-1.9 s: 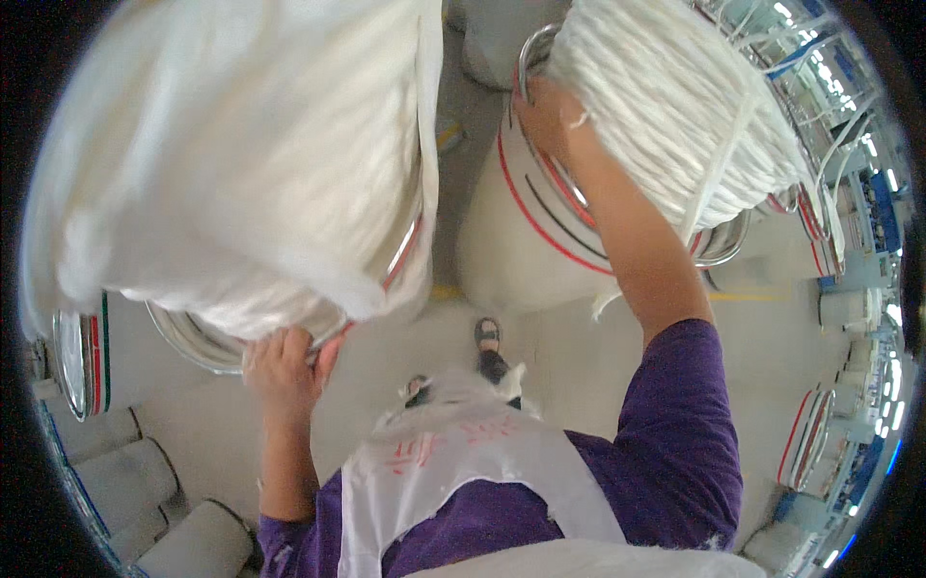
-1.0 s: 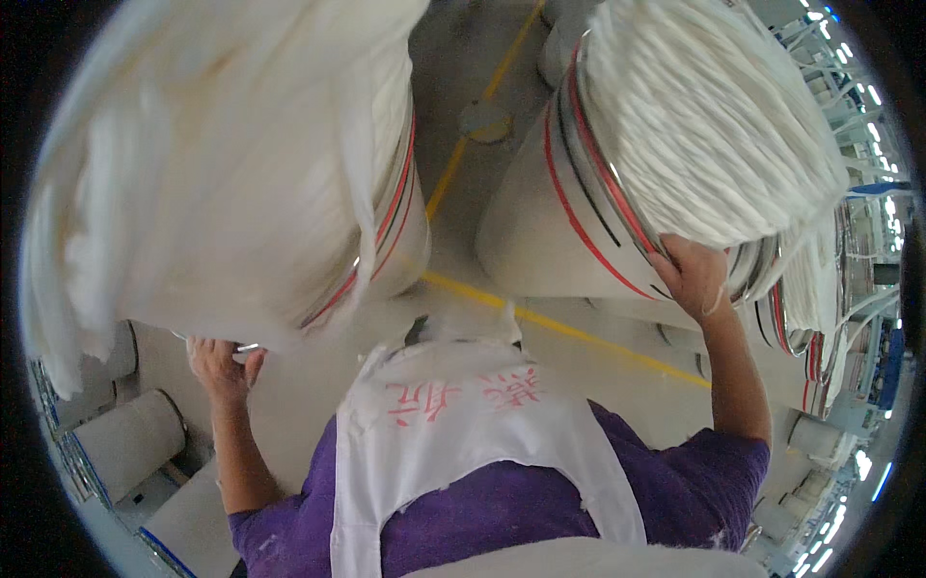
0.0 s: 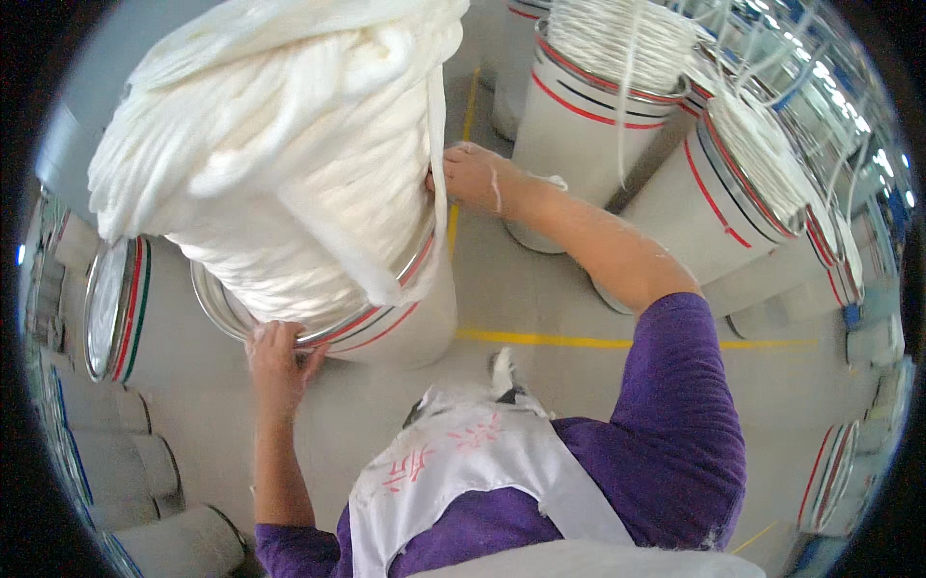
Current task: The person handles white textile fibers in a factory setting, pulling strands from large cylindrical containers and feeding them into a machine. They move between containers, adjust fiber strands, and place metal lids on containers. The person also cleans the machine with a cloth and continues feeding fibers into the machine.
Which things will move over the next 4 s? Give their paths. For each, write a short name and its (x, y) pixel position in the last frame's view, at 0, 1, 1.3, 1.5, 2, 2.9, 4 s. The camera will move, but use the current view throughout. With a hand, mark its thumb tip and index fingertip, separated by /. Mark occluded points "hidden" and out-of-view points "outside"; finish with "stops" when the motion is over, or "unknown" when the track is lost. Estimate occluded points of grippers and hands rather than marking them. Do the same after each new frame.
overfilled can of white fiber: (311, 210) (426, 194) (497, 172) (514, 124) (543, 102) (627, 95) (591, 2)
long white fiber strand: (625, 108) (625, 108) (625, 108) (625, 108) (625, 108) (515, 21) outside
left hand: (326, 348)/(298, 332) (335, 280)/(329, 247) (400, 212)/(409, 174) (422, 176)/(428, 143) (475, 165)/(487, 131) (522, 70)/(517, 58) outside
right hand: (453, 194)/(434, 184) (523, 328)/(522, 297) (570, 279)/(575, 251) (574, 251)/(580, 227) (578, 232)/(589, 219) (569, 131)/(586, 130) outside

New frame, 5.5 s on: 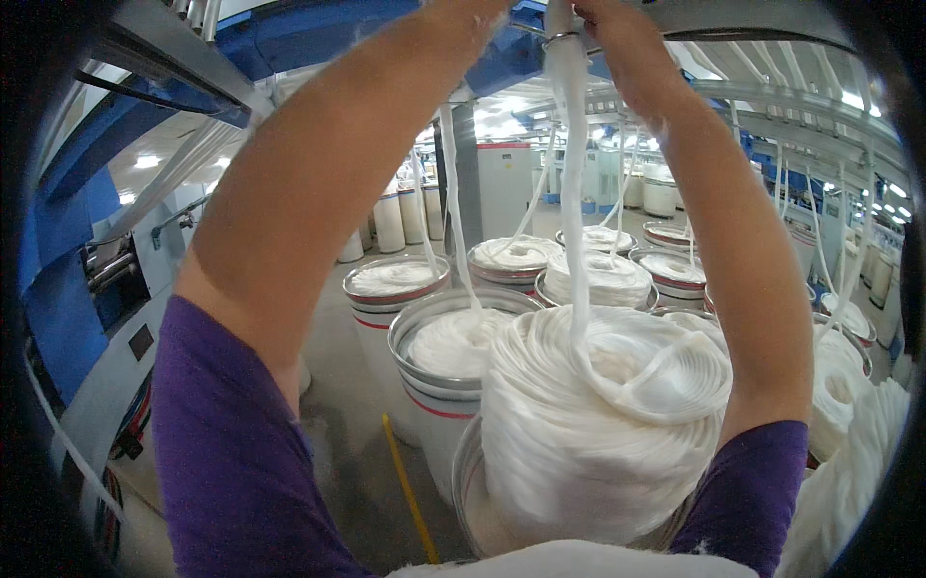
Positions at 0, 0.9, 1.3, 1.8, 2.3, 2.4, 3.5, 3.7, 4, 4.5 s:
long white fiber strand: (572, 101) (367, 15) (279, 55) (167, 143) (93, 252) (96, 268) hidden hidden hidden hidden
left hand: outside (292, 104)/(285, 105) unknown
right hand: (561, 12)/(565, 10) outside outside outside (162, 236)/(160, 219) (113, 279)/(117, 266) unknown

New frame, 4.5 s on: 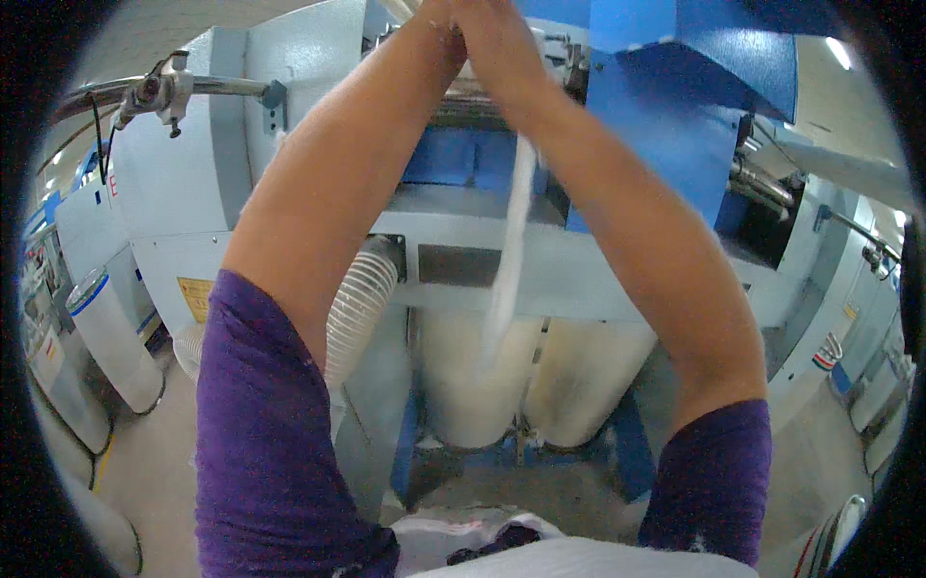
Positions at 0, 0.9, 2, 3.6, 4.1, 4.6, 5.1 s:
torn piece of white fiber: (511, 238) (507, 271) outside (304, 511) (342, 547) outside outside
left hand: outside (606, 206)/(616, 201) outside (245, 509)/(248, 503) (283, 545)/(289, 536) outside unknown
right hand: (484, 5)/(511, 1) (556, 359)/(612, 328) unknown

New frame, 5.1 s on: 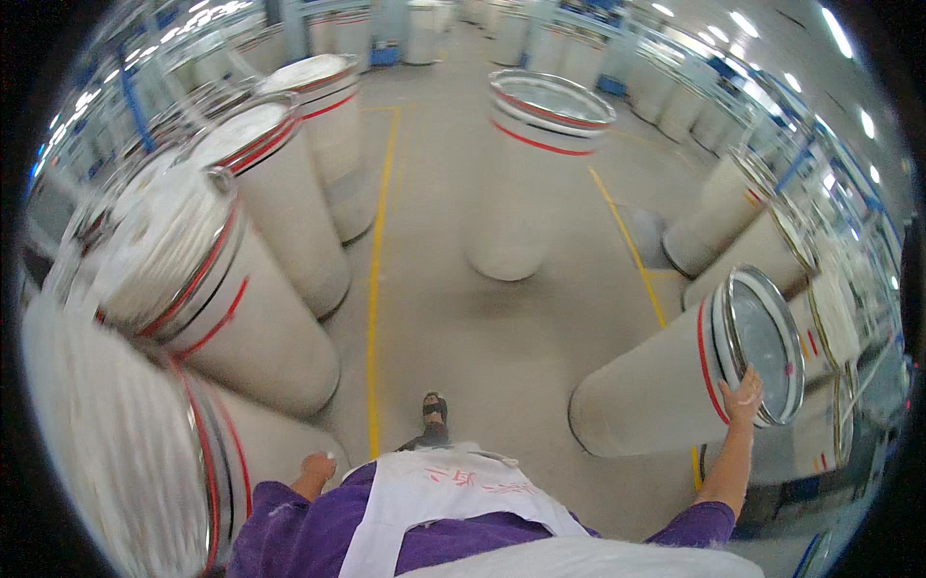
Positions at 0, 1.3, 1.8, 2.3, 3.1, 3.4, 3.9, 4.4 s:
empty red-striped can with red tag: (687, 373) (691, 236) (641, 164) (582, 104) (501, 58) (480, 51) (450, 43) (443, 47)
empty red-striped can: (532, 173) (531, 160) (497, 131) (463, 95) (408, 66) (391, 61) (369, 53) (351, 53)
torn piece of white fiber: (330, 458) (567, 129) (538, 105) (489, 71) (429, 43) (405, 39) (381, 34) (366, 42)
left hand: (337, 462)/(327, 459) (576, 146)/(559, 137) (555, 124)/(545, 117) (504, 84)/(496, 78) (440, 50)/(433, 48) (415, 46)/(408, 44) (388, 38)/(383, 37) (369, 39)/(364, 38)
right hand: (728, 386)/(753, 367) (674, 225)/(680, 220) (629, 155)/(628, 150) (572, 101)/(570, 99) (491, 57)/(493, 56) (468, 49)/(470, 49) (438, 37)/(440, 37) (438, 36)/(441, 35)

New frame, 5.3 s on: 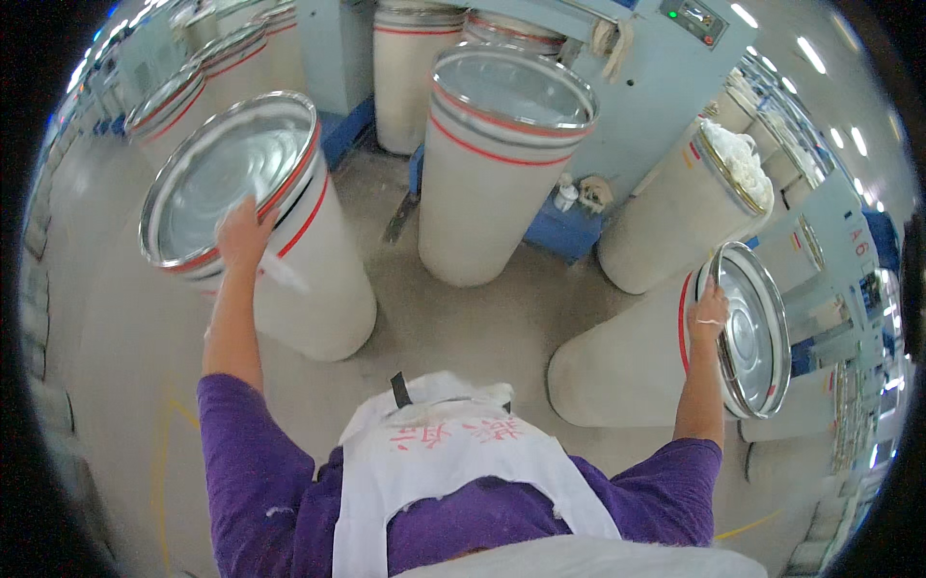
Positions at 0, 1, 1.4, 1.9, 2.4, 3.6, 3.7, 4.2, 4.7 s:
empty red-striped can with red tag: (673, 347) (677, 206) (677, 206) (677, 206) (677, 206) hidden hidden hidden hidden
empty red-striped can: (260, 224) outside stops
empty red-striped can: (495, 166) (502, 122) (520, 185) (548, 246) (549, 280) (623, 2) stops
torn piece of white fiber: (268, 246) (465, 109) (514, 119) hidden hidden (520, 3) outside (593, 16) outside
left hand: (274, 209)/(253, 209) (448, 115)/(456, 108) (509, 114)/(510, 111) unknown
right hand: (699, 302)/(712, 280) (493, 221)/(522, 206) (469, 202)/(491, 193) (557, 205)/(576, 209) (563, 238)/(591, 251) (537, 6)/(539, 2) outside (593, 19)/(594, 21) outside

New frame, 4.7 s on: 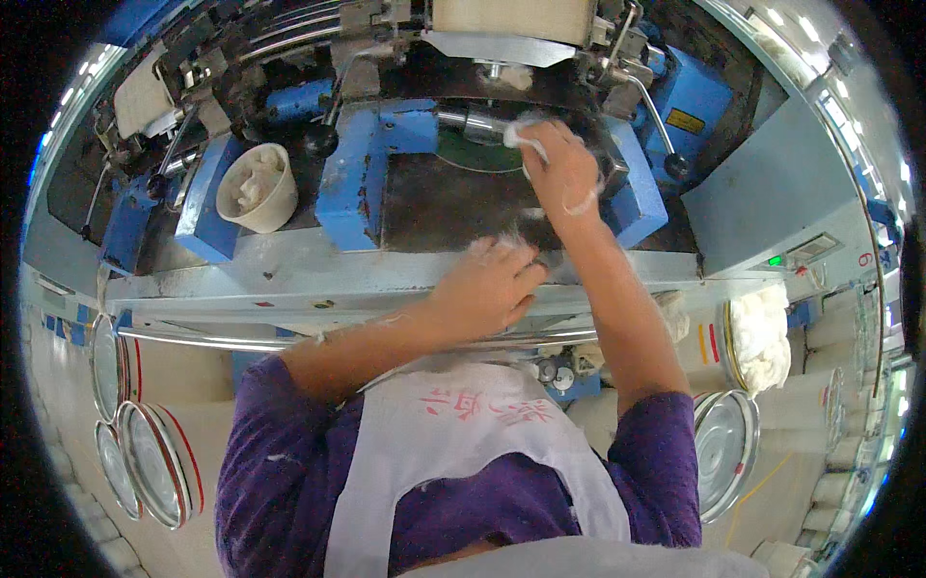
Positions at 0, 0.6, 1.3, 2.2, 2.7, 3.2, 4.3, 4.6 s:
torn piece of white fiber: (524, 137) (510, 119) (505, 123) (636, 184) (637, 303) hidden hidden hidden
gray metal guide plate: (499, 49) (499, 49) (500, 52) (506, 70) (477, 182) stops
beige clump of waste fiber: (515, 77) (515, 77) (515, 77) (660, 139) (675, 228) stops
left hand: (527, 301)/(537, 274) (534, 270)/(537, 249) (452, 45)/(450, 44) (470, 52)/(467, 49) (446, 164)/(437, 150) (459, 221)/(420, 163) (514, 330)/(512, 330) (511, 325)/(503, 333)
right hand: (531, 152)/(531, 133) (512, 134)/(507, 123) (518, 140)/(512, 124) (637, 183)/(659, 167) (624, 352)/(630, 338) (523, 393)/(516, 380) (500, 383)/(491, 370) (489, 369)/(496, 360)

